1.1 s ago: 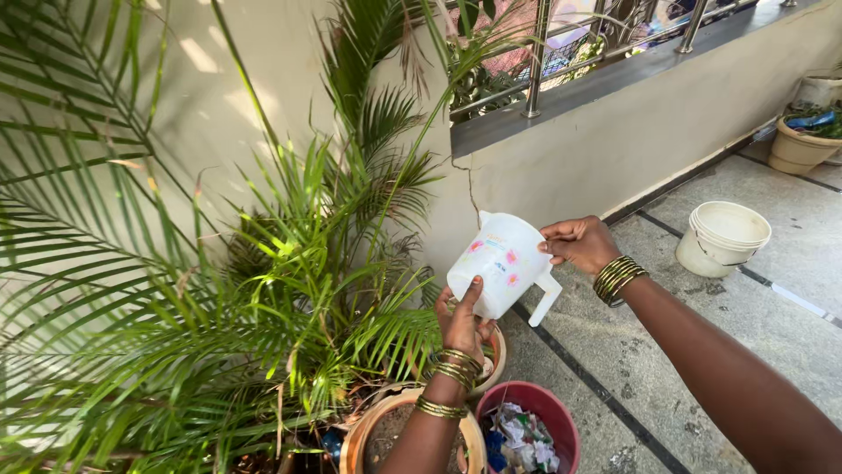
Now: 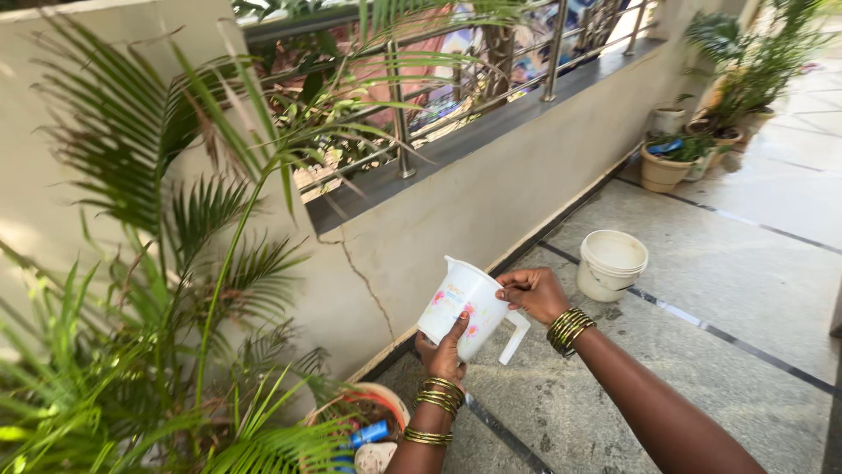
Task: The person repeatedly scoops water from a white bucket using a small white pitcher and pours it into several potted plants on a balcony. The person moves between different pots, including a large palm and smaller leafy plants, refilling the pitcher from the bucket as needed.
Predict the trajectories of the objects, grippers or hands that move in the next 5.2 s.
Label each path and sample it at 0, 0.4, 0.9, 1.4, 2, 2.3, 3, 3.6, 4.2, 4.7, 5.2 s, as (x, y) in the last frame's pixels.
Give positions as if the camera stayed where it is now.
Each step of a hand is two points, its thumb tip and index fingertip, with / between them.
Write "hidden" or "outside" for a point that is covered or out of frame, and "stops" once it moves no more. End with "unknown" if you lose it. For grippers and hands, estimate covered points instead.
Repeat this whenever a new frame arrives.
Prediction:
small white pitcher with pink flowers: (464, 309) (495, 289) (574, 246) (616, 220) (619, 199) (626, 190) (640, 177) (631, 176) (617, 213) (611, 252) (602, 276)
left hand: (466, 318)/(428, 322) (498, 291)/(462, 297) (577, 245)/(537, 261) (622, 218)/(580, 233) (620, 201)/(584, 216) (626, 193)/(593, 206) (645, 179)/(606, 199) (635, 176)/(601, 196) (620, 212)/(598, 223) (620, 253)/(592, 251) (611, 280)/(602, 271)
right hand: (499, 292)/(495, 283) (527, 273)/(524, 267) (603, 234)/(598, 229) (646, 210)/(641, 207) (648, 186)/(645, 184) (654, 179)/(654, 176) (669, 167)/(666, 165) (655, 166)/(652, 165) (637, 209)/(636, 210) (628, 259)/(628, 259) (619, 275)/(619, 275)

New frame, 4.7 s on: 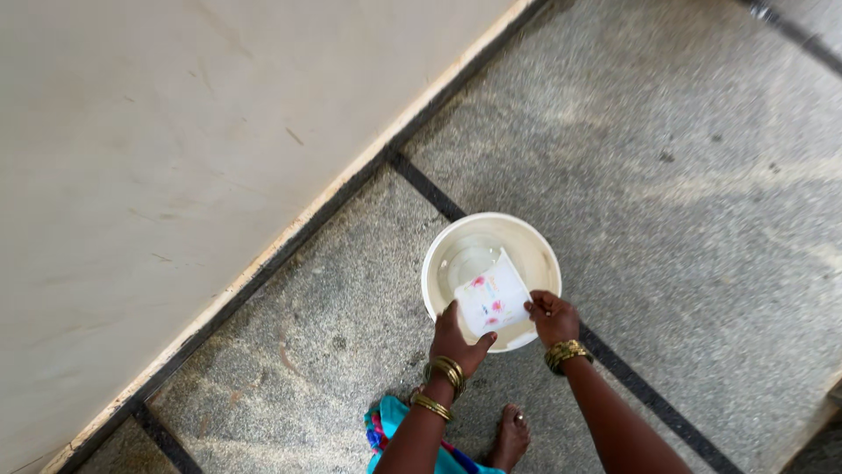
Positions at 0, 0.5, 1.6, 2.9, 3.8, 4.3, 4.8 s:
small white pitcher with pink flowers: (493, 296) (484, 292) (491, 279) (509, 303) (370, 320) (218, 372) (71, 459)
left hand: (493, 338)/(451, 301) (479, 338)/(476, 306) (488, 332)/(483, 301) (483, 351)/(472, 312) (362, 369)/(346, 342) (220, 402)/(250, 381) outside/(138, 443)
right hand: (527, 305)/(530, 297) (510, 303)/(514, 297) (508, 289)/(517, 294) (513, 323)/(520, 321) (372, 365)/(383, 349) (205, 406)/(215, 376) outside/(52, 465)

